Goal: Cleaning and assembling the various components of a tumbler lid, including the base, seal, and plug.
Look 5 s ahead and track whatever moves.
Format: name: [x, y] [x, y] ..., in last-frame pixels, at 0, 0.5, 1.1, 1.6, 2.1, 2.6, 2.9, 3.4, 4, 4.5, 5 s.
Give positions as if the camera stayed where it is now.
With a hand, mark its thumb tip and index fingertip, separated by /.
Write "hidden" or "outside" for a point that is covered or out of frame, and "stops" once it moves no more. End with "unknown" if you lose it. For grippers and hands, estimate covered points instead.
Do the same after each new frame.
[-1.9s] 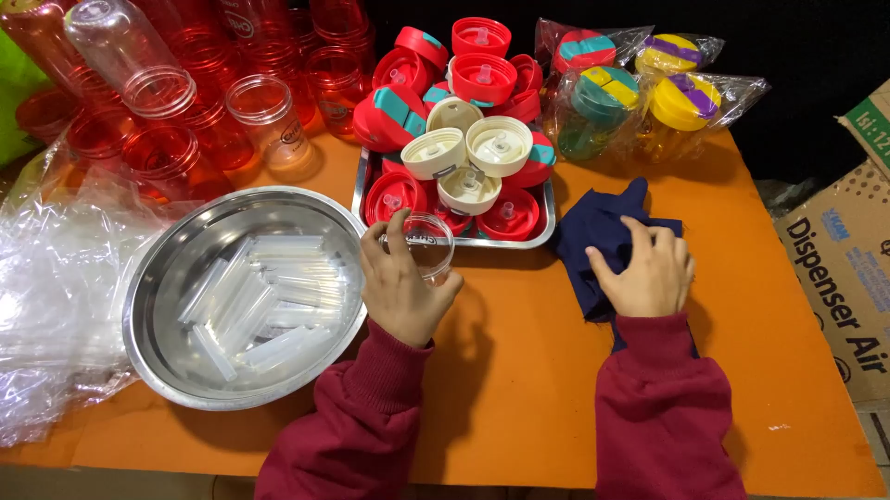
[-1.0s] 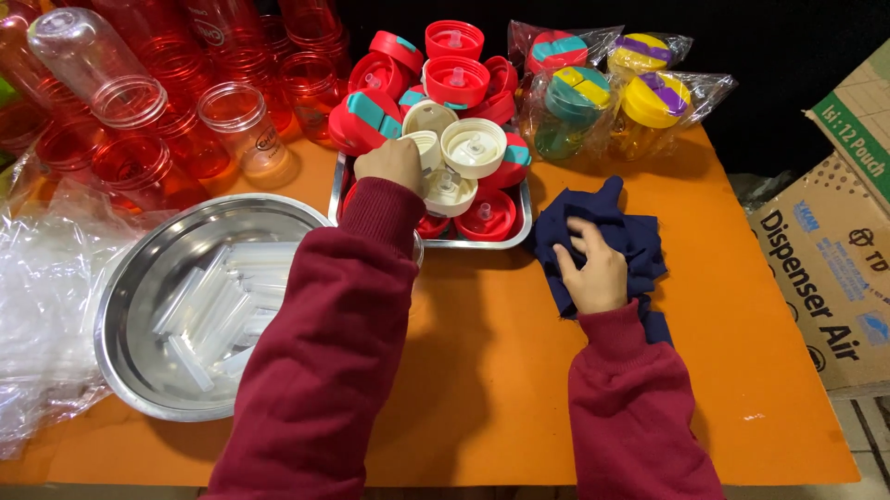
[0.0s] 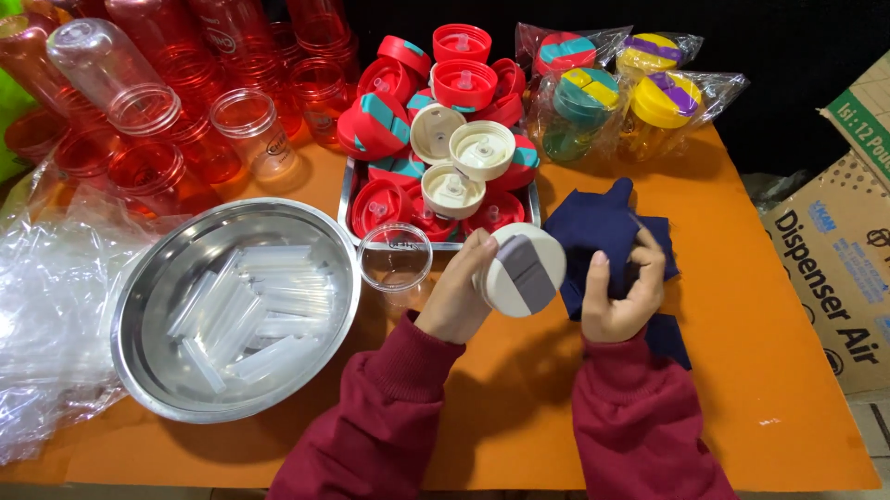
white tumbler lid with grey flap: [523, 269] [483, 276] [482, 280] [495, 305] [500, 296] [488, 278] [482, 303] [510, 302] [503, 291] [475, 269] [479, 276]
navy blue cloth: [609, 254] [591, 273] [583, 271] [583, 273] [592, 273] [592, 273] [583, 275] [592, 274] [593, 272] [588, 273] [583, 276]
left hand: [489, 242]/[488, 262] [469, 239]/[494, 226] [471, 249]/[491, 228] [489, 262]/[509, 247] [488, 257]/[509, 241] [470, 242]/[487, 223] [478, 251]/[499, 237] [501, 267]/[520, 251] [487, 257]/[507, 237] [446, 238]/[469, 215] [470, 244]/[490, 223]
right hand: [602, 253]/[620, 266] [488, 334]/[475, 275] [478, 371]/[479, 277] [492, 383]/[493, 269] [520, 343]/[522, 244] [505, 359]/[509, 256] [482, 405]/[489, 283] [514, 364]/[531, 251] [514, 360]/[525, 252] [499, 372]/[499, 266] [480, 394]/[484, 287]

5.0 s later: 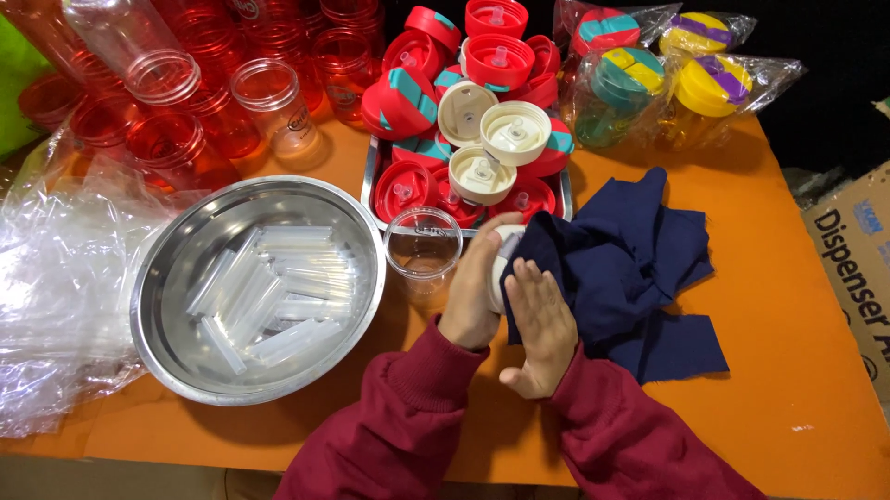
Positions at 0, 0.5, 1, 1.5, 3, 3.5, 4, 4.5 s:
white tumbler lid with grey flap: [506, 267] [518, 280] [574, 274] [552, 261] [530, 281] [561, 273] [564, 276] [550, 269]
navy blue cloth: [620, 272] [627, 273] [644, 269] [647, 267] [635, 269] [641, 267] [641, 269] [635, 273]
left hand: [498, 233]/[519, 211] [514, 244]/[521, 227] [557, 310]/[569, 224] [552, 285]/[555, 241] [540, 298]/[537, 269] [552, 299]/[541, 283] [554, 302]/[541, 288] [541, 297]/[534, 285]
right hand: [503, 389]/[511, 279] [488, 366]/[533, 271] [553, 310]/[622, 240] [551, 329]/[575, 248] [519, 354]/[537, 266] [619, 291]/[591, 220] [605, 294]/[598, 221] [528, 362]/[532, 282]

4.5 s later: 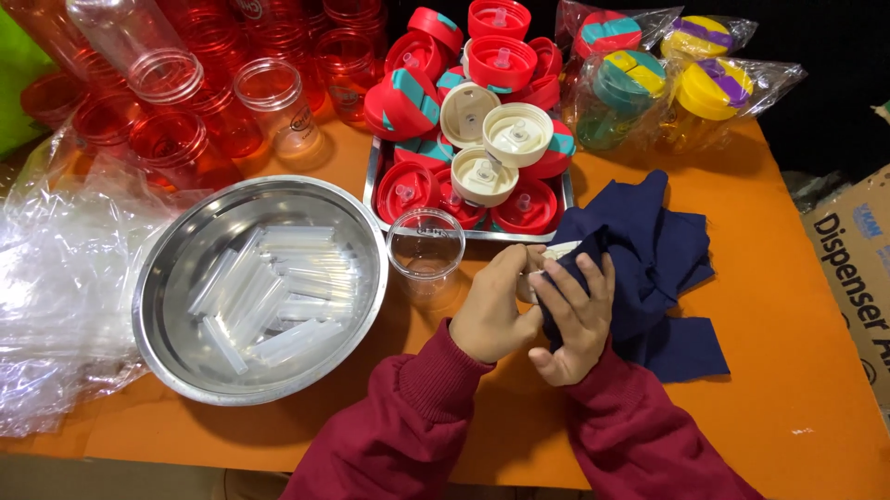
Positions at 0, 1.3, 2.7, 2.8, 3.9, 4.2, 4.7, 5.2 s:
white tumbler lid with grey flap: [551, 267] [553, 275] [540, 265] [537, 271] [575, 267] [583, 279] [583, 262] [569, 273]
left hand: [542, 295]/[535, 283] [545, 302]/[537, 285] [544, 272]/[555, 259] [546, 276]/[557, 264] [559, 282]/[563, 274] [561, 289]/[568, 280] [552, 275]/[563, 265] [548, 280]/[566, 249]
right hand: [529, 360]/[533, 280] [554, 310]/[579, 242] [522, 294]/[542, 253] [539, 303]/[545, 254] [614, 246]/[563, 233] [632, 256]/[596, 234] [605, 271]/[592, 240] [532, 292]/[593, 238]

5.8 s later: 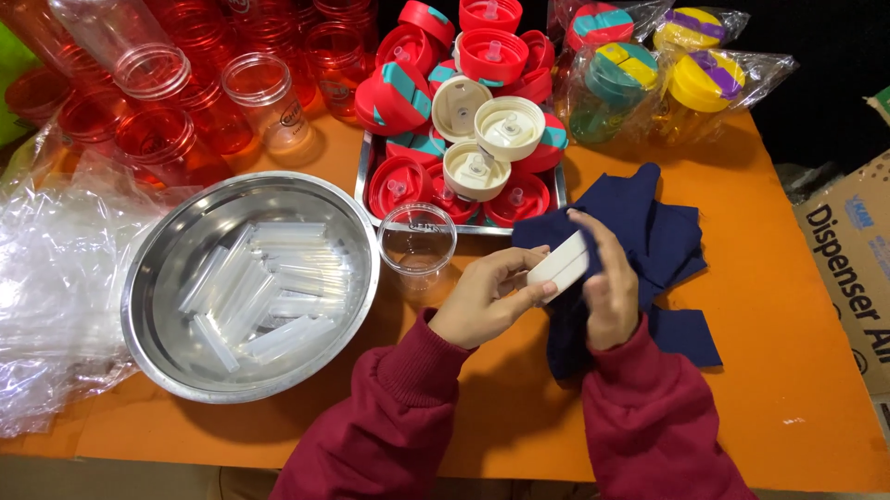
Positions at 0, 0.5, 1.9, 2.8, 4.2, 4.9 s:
white tumbler lid with grey flap: [560, 267] [531, 279] [574, 269] [541, 268] [538, 287] [535, 259]
left hand: [555, 287]/[556, 273] [547, 291]/[551, 283] [566, 306]/[559, 287] [554, 306]/[534, 274] [554, 310]/[541, 285] [517, 240]/[526, 233]
right hand: [601, 285]/[575, 219] [546, 297]/[528, 254] [576, 273]/[601, 226] [563, 310]/[558, 222] [559, 287]/[542, 247] [542, 305]/[553, 242]

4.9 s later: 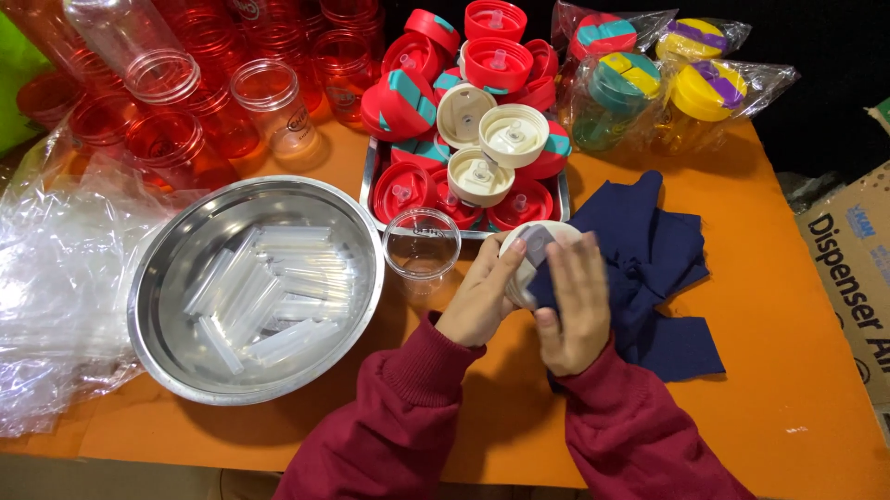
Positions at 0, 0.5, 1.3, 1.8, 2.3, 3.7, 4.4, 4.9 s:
white tumbler lid with grey flap: [535, 262] [531, 279] [533, 292] [511, 267] [524, 289] [520, 264] [540, 262] [544, 261]
left hand: [518, 244]/[526, 237] [526, 255]/[533, 250] [543, 275]/[547, 274] [523, 253]/[532, 253] [519, 257]/[530, 252] [507, 247]/[522, 227] [574, 296]/[561, 269] [570, 294]/[527, 213]
right hand: [542, 309]/[553, 246] [549, 316]/[571, 230] [535, 333]/[559, 235] [548, 345]/[601, 256] [525, 336]/[553, 237] [555, 292]/[554, 236] [568, 264]/[561, 244] [581, 255]/[586, 259]

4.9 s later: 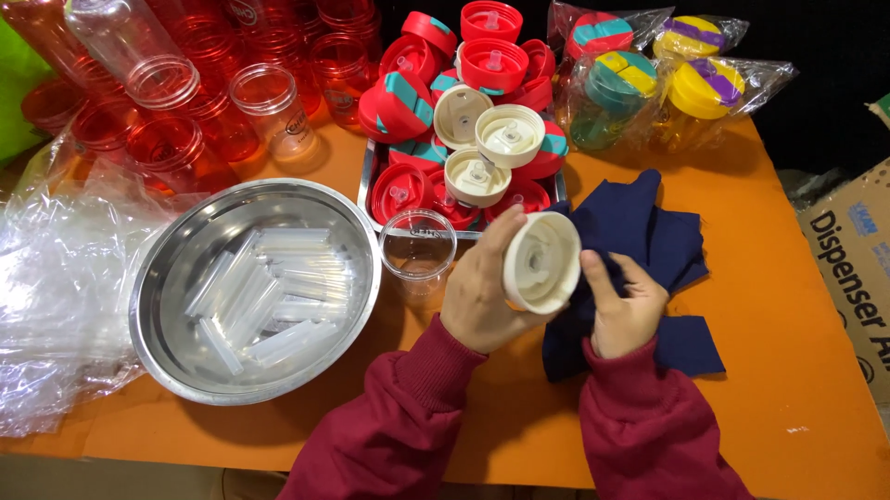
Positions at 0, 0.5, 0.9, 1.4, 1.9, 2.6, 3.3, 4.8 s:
white tumbler lid with grey flap: [542, 261] [531, 246] [539, 249] [540, 244] [538, 247] [539, 247] [522, 257] [538, 272]
left hand: [569, 295]/[525, 214] [542, 270]/[505, 210] [533, 273]/[518, 223] [531, 265]/[522, 218] [539, 269]/[524, 212] [541, 273]/[522, 215] [539, 314]/[516, 203] [513, 287]/[511, 216]
right hand: [581, 256]/[587, 260] [514, 333]/[513, 277] [496, 342]/[510, 287] [503, 330]/[517, 284] [519, 318]/[535, 277] [514, 318]/[530, 282] [541, 328]/[534, 275] [521, 312]/[516, 312]

